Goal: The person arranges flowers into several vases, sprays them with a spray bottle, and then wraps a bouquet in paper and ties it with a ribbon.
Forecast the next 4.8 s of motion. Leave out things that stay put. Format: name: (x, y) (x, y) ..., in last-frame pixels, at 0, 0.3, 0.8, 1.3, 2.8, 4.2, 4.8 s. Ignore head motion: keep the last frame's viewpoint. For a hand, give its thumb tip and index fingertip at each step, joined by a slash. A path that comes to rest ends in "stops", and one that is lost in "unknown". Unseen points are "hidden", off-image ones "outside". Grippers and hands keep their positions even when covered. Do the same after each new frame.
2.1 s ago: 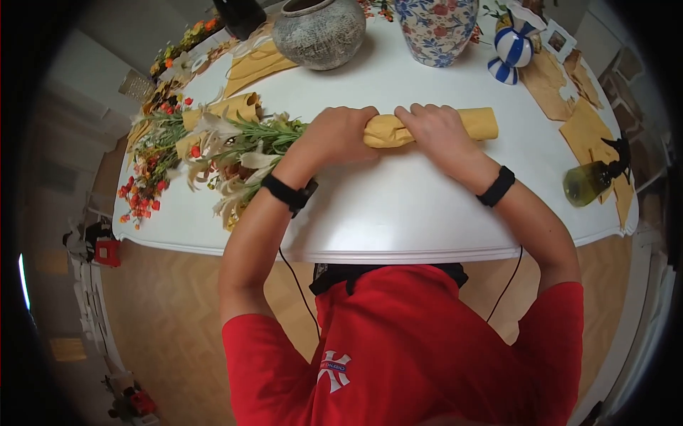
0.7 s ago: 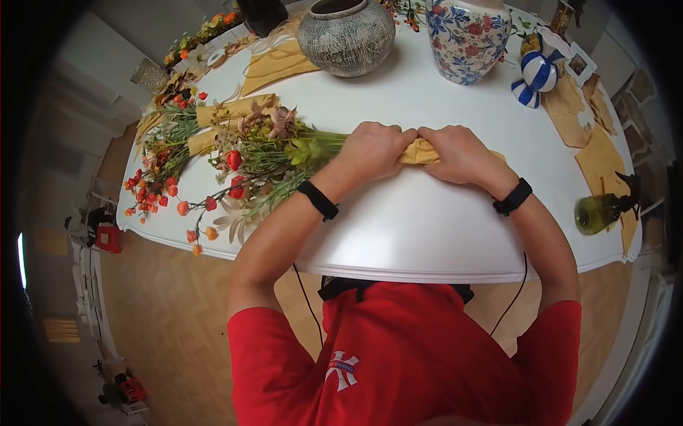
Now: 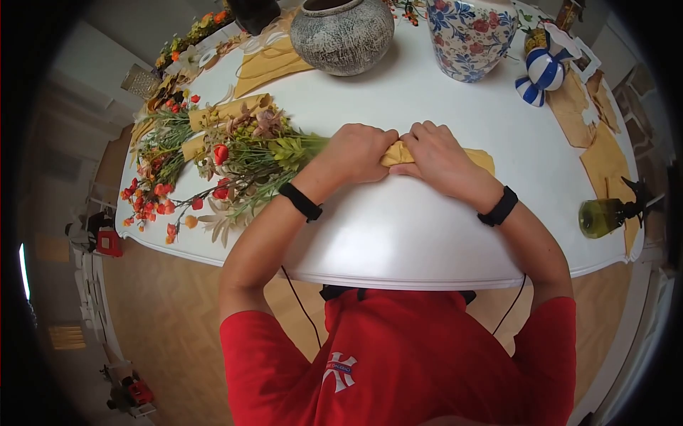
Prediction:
large bouquet wrapped in yellow paper: (326, 151) (317, 153) (343, 152) (343, 150) (342, 149) (384, 159) (345, 161)
tan ribbon: hidden hidden hidden hidden (394, 53) (421, 129) (408, 144)
left hand: (390, 165)/(389, 148) (381, 163)/(381, 132) (264, 49)/(253, 46) (274, 70)/(271, 70) outside/(361, 12) (430, 4)/(435, 19) (414, 134)/(395, 131)
right hand: (395, 172)/(408, 145) (395, 173)/(404, 146) (398, 172)/(405, 148) (402, 168)/(408, 148) (406, 164)/(404, 140) stops

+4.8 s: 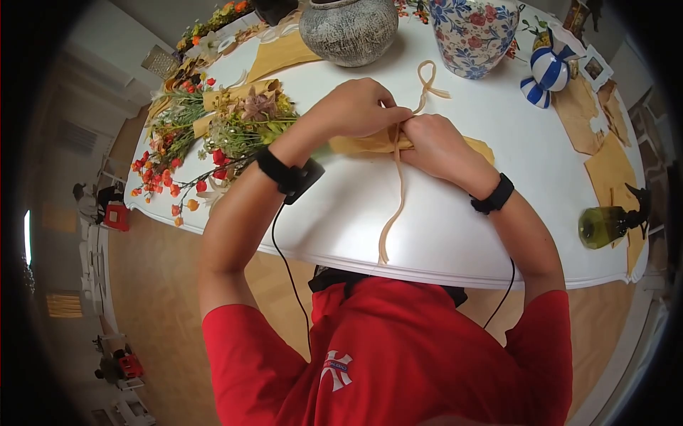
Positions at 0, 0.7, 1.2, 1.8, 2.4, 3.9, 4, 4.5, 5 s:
large bouquet wrapped in yellow paper: (337, 144) (343, 135) (327, 140) (297, 120) (329, 119) (336, 97) (333, 112) (342, 122) (304, 129)
tan ribbon: (399, 130) (401, 115) (397, 121) (388, 114) (414, 131) (409, 117) (408, 116) (406, 138) (412, 142)
left hand: (402, 119)/(387, 116) (413, 100)/(403, 105) (398, 87)/(386, 91) (412, 141)/(409, 142) (380, 160)/(362, 169) (382, 160)/(378, 162) (393, 178)/(392, 163) (375, 162)/(366, 162) (403, 130)/(406, 116)
right hand: (401, 153)/(403, 137) (399, 151)/(404, 117) (398, 144)/(396, 124) (394, 127)/(394, 107) (406, 137)/(403, 120) (414, 127)/(412, 112) (411, 125)/(409, 108) (407, 149)/(400, 123) (411, 142)/(413, 141)

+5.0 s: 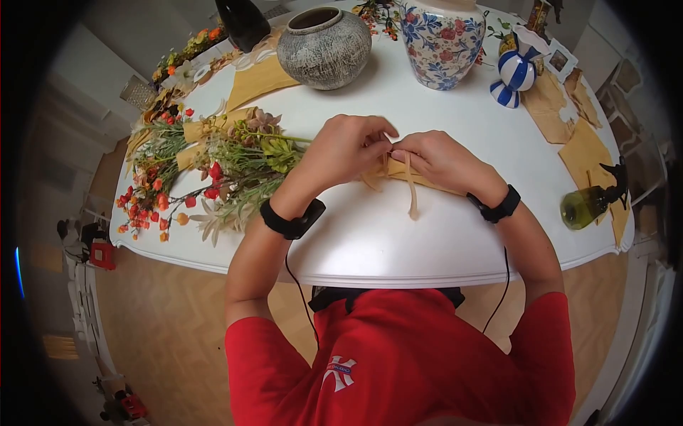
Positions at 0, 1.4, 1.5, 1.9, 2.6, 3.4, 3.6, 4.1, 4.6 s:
tan ribbon: (397, 158) (392, 147) (391, 149) (385, 148) (386, 152) (387, 148) (388, 150) (389, 154) (383, 149)
left hand: (389, 148)/(390, 133) (390, 143)/(390, 147) (392, 147)/(393, 147) (394, 145)/(398, 150) (384, 147)/(389, 138) (381, 158)/(385, 147) (382, 167)/(386, 157) (386, 161)/(384, 161) (379, 120)/(380, 138)
right hand: (397, 158)/(397, 156) (396, 139)/(399, 134) (391, 132)/(393, 127) (388, 110)/(380, 102) (395, 146)/(394, 149) (397, 103)/(399, 119) (398, 99)/(401, 113) (412, 121)/(417, 117) (385, 144)/(399, 157)

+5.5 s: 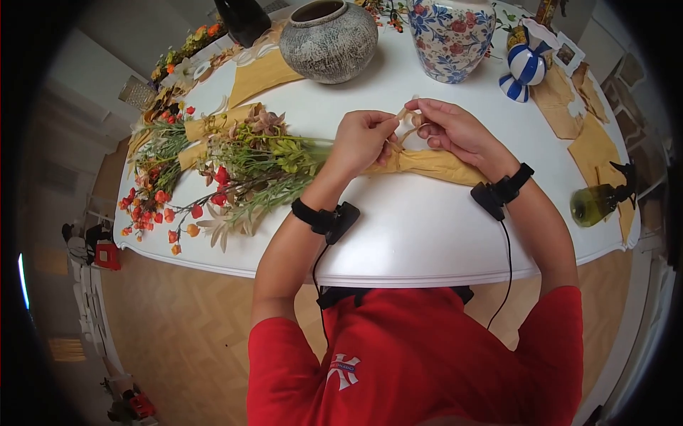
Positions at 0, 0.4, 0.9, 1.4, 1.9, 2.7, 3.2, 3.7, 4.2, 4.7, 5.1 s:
large bouquet wrapped in yellow paper: (323, 155) (323, 155) (323, 155) (323, 155) (323, 155) (323, 155) (323, 155) (285, 165) (189, 193) (160, 128) (190, 133)
tan ribbon: (398, 140) (399, 145) (399, 136) (399, 141) (399, 147) (398, 148) (398, 151) (401, 148) (359, 144) (187, 114) (218, 123)
left hand: (399, 120)/(400, 127) (394, 126)/(388, 125) (406, 134)/(405, 143) (399, 129)/(394, 125) (397, 142)/(392, 134) (393, 153)/(389, 136) (379, 175)/(387, 149) (346, 156)/(360, 136) (287, 148)/(298, 140) (159, 123)/(169, 109) (191, 136)/(201, 119)
right hand: (418, 107)/(404, 109) (429, 100)/(417, 92) (412, 105)/(412, 81) (407, 139)/(404, 140) (406, 140)/(409, 139) (408, 139)/(406, 139) (422, 139)/(423, 138) (450, 163)/(447, 141) (431, 174)/(424, 144) (353, 170)/(333, 129) (326, 154)/(307, 122)

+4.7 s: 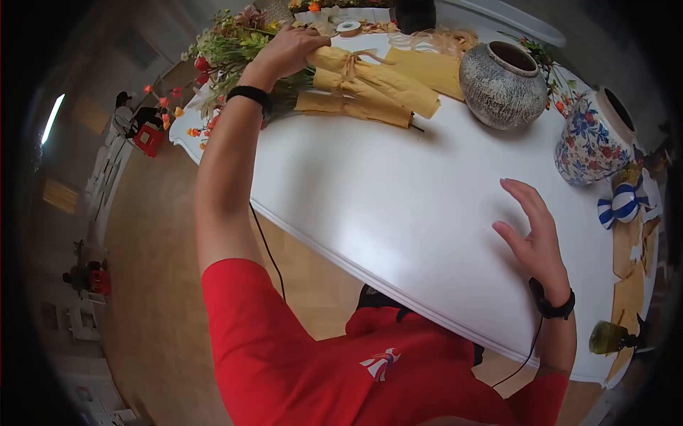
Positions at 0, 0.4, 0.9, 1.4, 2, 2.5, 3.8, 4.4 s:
large bouquet wrapped in yellow paper: (314, 58) (332, 83) (344, 83) (344, 88) (341, 91) (346, 98) (450, 150) (452, 144)
bouquet wrapped in yellow paper: (322, 79) (324, 78) (326, 76) (328, 74) (326, 77) (328, 82) (416, 116) (421, 110)
slim bouquet wrapped in yellow paper: (305, 101) (305, 101) (340, 107) (339, 110) (338, 122) (342, 127) (416, 174) (417, 168)
tan ribbon: (350, 64) (361, 88) (365, 85) (362, 93) (362, 102) (371, 115) (495, 175) (495, 169)
left hand: (308, 51)/(327, 45) (322, 83)/(342, 73) (319, 111)/(355, 68) (339, 108)/(351, 83) (334, 118)/(350, 95) (338, 121)/(357, 97) (372, 167)/(429, 140) (381, 168)/(429, 135)
right hand: (499, 227)/(505, 185) (478, 195)/(477, 157) (393, 127)/(397, 84) (388, 130)/(387, 107) (376, 143)/(386, 94) (380, 142)/(378, 114) (484, 213)/(495, 156) (490, 213)/(508, 159)

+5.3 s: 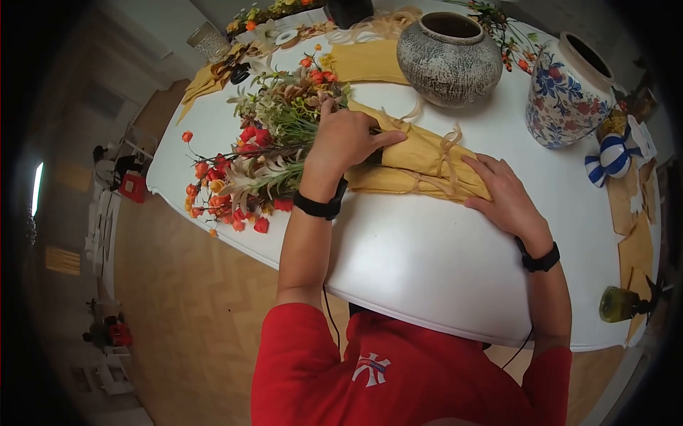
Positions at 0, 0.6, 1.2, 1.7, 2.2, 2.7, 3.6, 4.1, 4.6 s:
large bouquet wrapped in yellow paper: (386, 147) (390, 148) (418, 169) stops
bouquet wrapped in yellow paper: (357, 110) (370, 121) (356, 115) stops
slim bouquet wrapped in yellow paper: (357, 180) (361, 186) (404, 189) stops
tan ribbon: (447, 146) (448, 152) (447, 155) (451, 153) (445, 155) (443, 160) (448, 144) stops
left hand: (402, 139)/(366, 138) (397, 136)/(377, 125) (441, 138)/(425, 136) (449, 145)/(436, 142) (443, 146)/(434, 138) (430, 162)/(423, 145) (459, 86)/(445, 75) (447, 180)/(434, 165) (443, 175)/(436, 165)
right hand: (471, 204)/(468, 156) (475, 209)/(473, 162) (483, 173)/(484, 169) (459, 168)/(455, 159) (456, 173)/(453, 156) (457, 192)/(453, 161) (451, 172)/(447, 158) (451, 165)/(450, 160) (456, 140)/(461, 149)

